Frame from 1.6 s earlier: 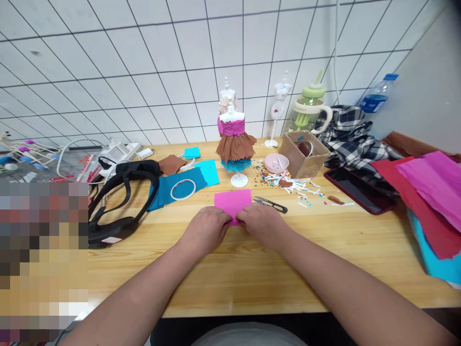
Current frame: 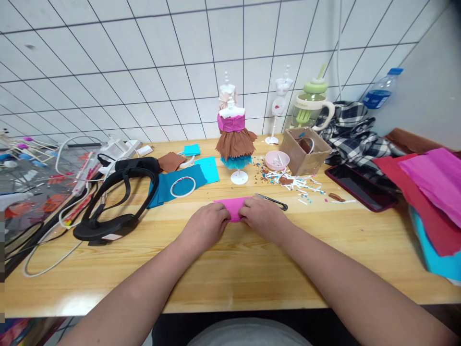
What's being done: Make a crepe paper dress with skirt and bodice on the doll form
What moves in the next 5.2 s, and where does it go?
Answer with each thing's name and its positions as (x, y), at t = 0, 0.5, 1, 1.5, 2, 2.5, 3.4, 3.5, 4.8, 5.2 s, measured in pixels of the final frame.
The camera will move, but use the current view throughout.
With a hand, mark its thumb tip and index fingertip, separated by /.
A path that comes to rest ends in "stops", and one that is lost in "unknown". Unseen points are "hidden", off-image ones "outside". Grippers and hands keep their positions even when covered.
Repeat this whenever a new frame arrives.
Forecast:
small pink crepe paper piece: (233, 209) (234, 211) (235, 213) (236, 214) (235, 217) (236, 219) (234, 218) (242, 217) (239, 210) (243, 207)
left hand: (226, 219)/(228, 223) (228, 219)/(230, 222) (227, 219)/(228, 222) (228, 217)/(229, 219) (229, 218)/(230, 220) (228, 219)/(229, 222) (233, 216)/(234, 220) (232, 216)/(234, 219) (233, 217)/(233, 220) (235, 217)/(238, 218)
right hand: (242, 216)/(244, 219) (242, 216)/(245, 219) (243, 216)/(246, 218) (243, 216)/(245, 218) (243, 215)/(245, 218) (243, 215)/(243, 218) (241, 216)/(241, 217) (237, 229)/(233, 209) (234, 220)/(232, 213) (240, 213)/(242, 217)

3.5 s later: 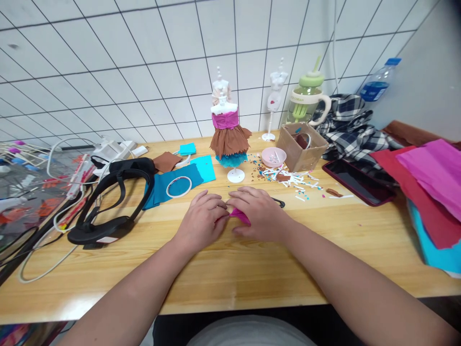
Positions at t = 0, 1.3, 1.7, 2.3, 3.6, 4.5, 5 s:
small pink crepe paper piece: (238, 215) (235, 209) (239, 206) (230, 201) (229, 197) (235, 192) (227, 192)
left hand: (227, 215)/(230, 218) (228, 216)/(229, 219) (231, 216)/(234, 216) (221, 209)/(221, 211) (226, 205)/(223, 212) (230, 207)/(229, 209) (223, 201)/(224, 202)
right hand: (233, 228)/(229, 208) (230, 219)/(228, 212) (235, 212)/(238, 216) (276, 187)/(272, 185) (257, 188)/(258, 191) (229, 203)/(230, 207) (226, 209)/(225, 205)

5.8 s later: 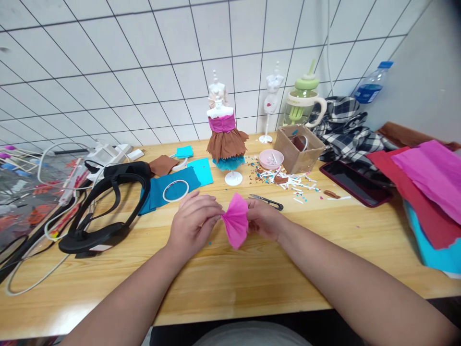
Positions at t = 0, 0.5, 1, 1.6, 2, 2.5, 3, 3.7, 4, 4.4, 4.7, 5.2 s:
small pink crepe paper piece: (234, 220) (244, 248) (228, 206) (232, 207) (230, 208) (231, 202) (231, 203) (232, 210) (223, 206) (227, 208) (228, 206) (217, 203)
left hand: (218, 216)/(224, 216) (229, 237)/(237, 240) (223, 214)/(224, 214) (226, 217)/(226, 222) (229, 216)/(228, 220) (228, 215)/(227, 218) (228, 212)/(227, 218) (231, 218)/(231, 222) (223, 211)/(225, 211) (228, 213)/(228, 217) (228, 213)/(226, 218) (219, 208)/(220, 208)
right hand: (232, 219)/(231, 215) (240, 226)/(240, 229) (238, 209)/(237, 211) (231, 217)/(232, 221) (229, 217)/(233, 217) (229, 217)/(228, 216) (226, 214)/(229, 215) (226, 218)/(244, 207) (236, 206)/(248, 195) (231, 214)/(230, 215) (231, 216)/(228, 215) (231, 208)/(228, 205)

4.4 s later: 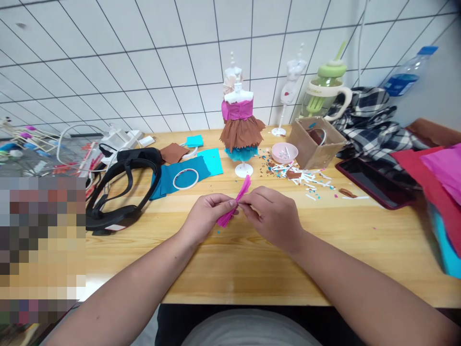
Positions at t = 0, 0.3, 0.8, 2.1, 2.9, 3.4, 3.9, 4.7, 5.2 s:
small pink crepe paper piece: (238, 198) (239, 196) (229, 192) (259, 247) (241, 202) (234, 199) (239, 202) (241, 208) (237, 195)
left hand: (239, 203)/(238, 207) (239, 203)/(236, 208) (231, 197)/(230, 197) (242, 232)/(251, 240) (240, 208)/(239, 213) (234, 200)/(239, 200) (239, 203)/(241, 210) (238, 210)/(241, 212) (233, 202)/(235, 199)
right hand: (243, 204)/(241, 205) (242, 206)/(239, 205) (243, 198)/(239, 195) (252, 229)/(248, 234) (247, 209)/(246, 215) (238, 204)/(238, 201) (237, 208)/(238, 204) (238, 216)/(238, 206) (245, 209)/(239, 180)

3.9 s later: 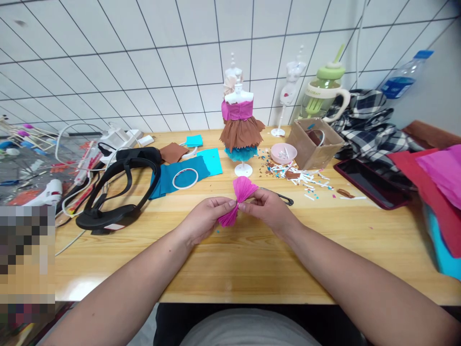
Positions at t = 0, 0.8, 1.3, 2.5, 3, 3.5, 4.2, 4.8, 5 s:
small pink crepe paper piece: (238, 202) (241, 208) (237, 195) (235, 189) (233, 192) (239, 199) (234, 196) (220, 196) (220, 196)
black thread snips: (285, 199) (285, 199) (285, 199) (285, 199) (285, 199) (285, 199) (268, 192) (276, 189) (267, 188)
left hand: (239, 202)/(240, 209) (238, 209)/(241, 212) (233, 202)/(235, 199) (219, 184)/(219, 172) (244, 210)/(243, 194) (244, 201)/(249, 194) (236, 193)/(238, 194) (221, 194)/(225, 195) (221, 194)/(225, 196)
right hand: (237, 207)/(238, 204) (238, 215)/(238, 206) (245, 208)/(239, 180) (248, 191)/(248, 187) (248, 190)/(247, 185) (244, 192)/(245, 197) (270, 189)/(270, 187) (276, 189)/(270, 188) (271, 188)/(262, 190)

